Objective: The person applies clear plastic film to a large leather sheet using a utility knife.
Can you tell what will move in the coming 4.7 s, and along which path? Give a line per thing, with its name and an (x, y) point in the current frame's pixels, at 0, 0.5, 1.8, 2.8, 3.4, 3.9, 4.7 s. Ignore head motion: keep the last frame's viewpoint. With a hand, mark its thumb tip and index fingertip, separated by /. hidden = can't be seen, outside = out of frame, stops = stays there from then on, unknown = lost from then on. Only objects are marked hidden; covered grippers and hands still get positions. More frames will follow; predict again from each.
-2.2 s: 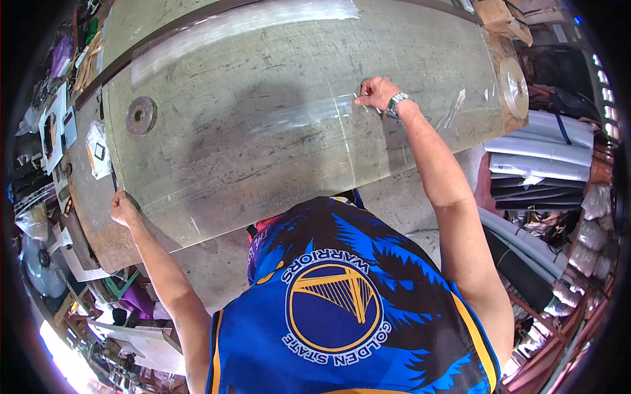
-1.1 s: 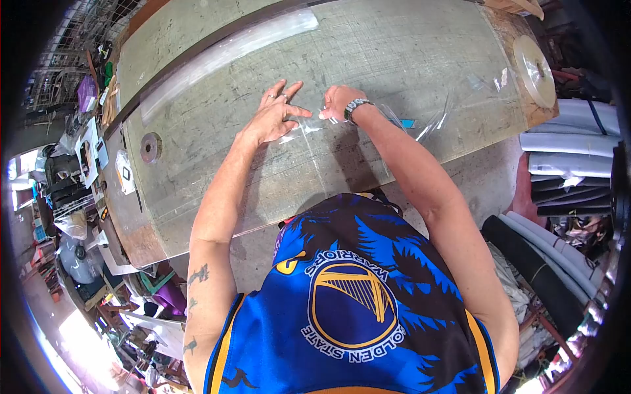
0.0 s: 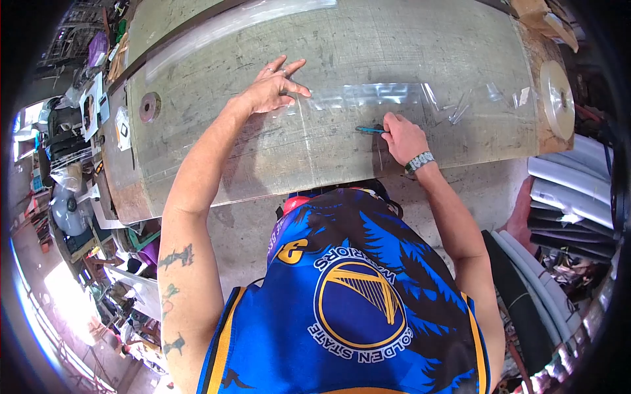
teal utility knife: (378, 130) (356, 152) (307, 128) (358, 118) stops
short clear plastic film strip: (217, 123) (219, 126) (220, 133) (221, 137) (273, 93) (223, 31) (238, 25)
left hand: (290, 105)/(308, 94) (290, 105)/(306, 94) (288, 103)/(305, 91) (276, 130)/(266, 126) (199, 141)/(198, 138) (143, 70)/(143, 73) (155, 65)/(149, 66)
right hand: (383, 135)/(387, 125) (345, 133)/(347, 143) (292, 114)/(297, 114) (312, 110)/(316, 91) (348, 33)/(352, 35) outside (339, 20)/(349, 18)

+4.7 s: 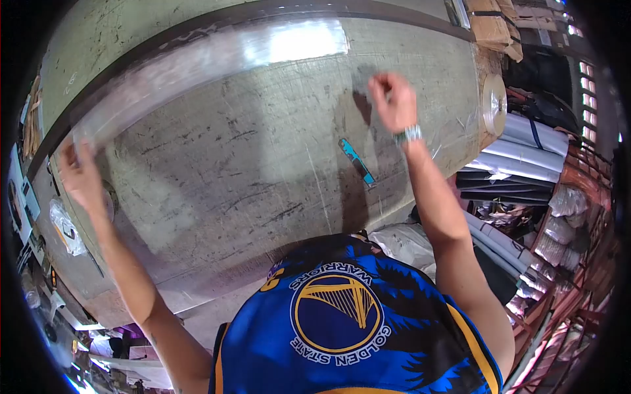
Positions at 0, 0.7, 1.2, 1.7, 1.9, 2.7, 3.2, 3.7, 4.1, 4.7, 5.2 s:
long clear plastic film strip: hidden (422, 164) (480, 183) (440, 194) (481, 178) (325, 204) (312, 170) (344, 199) (281, 223) (217, 209) (216, 201)
left hand: (91, 138)/(80, 137) (295, 160)/(291, 155) outside (298, 349)/(293, 348) (338, 294)/(334, 293) (143, 276)/(149, 276) (246, 259)/(205, 260) (339, 285)/(320, 276) (231, 334)/(221, 325) (110, 287)/(105, 285) (113, 278)/(105, 284)
right hand: (369, 86)/(376, 82) (373, 189)/(377, 183) (476, 149)/(443, 123) (528, 160)/(522, 152) (571, 150)/(572, 146) (387, 194)/(388, 165) (390, 193)/(391, 188) (396, 209)/(394, 208) (365, 197)/(367, 194) (327, 163)/(330, 163) (344, 161)/(345, 161)

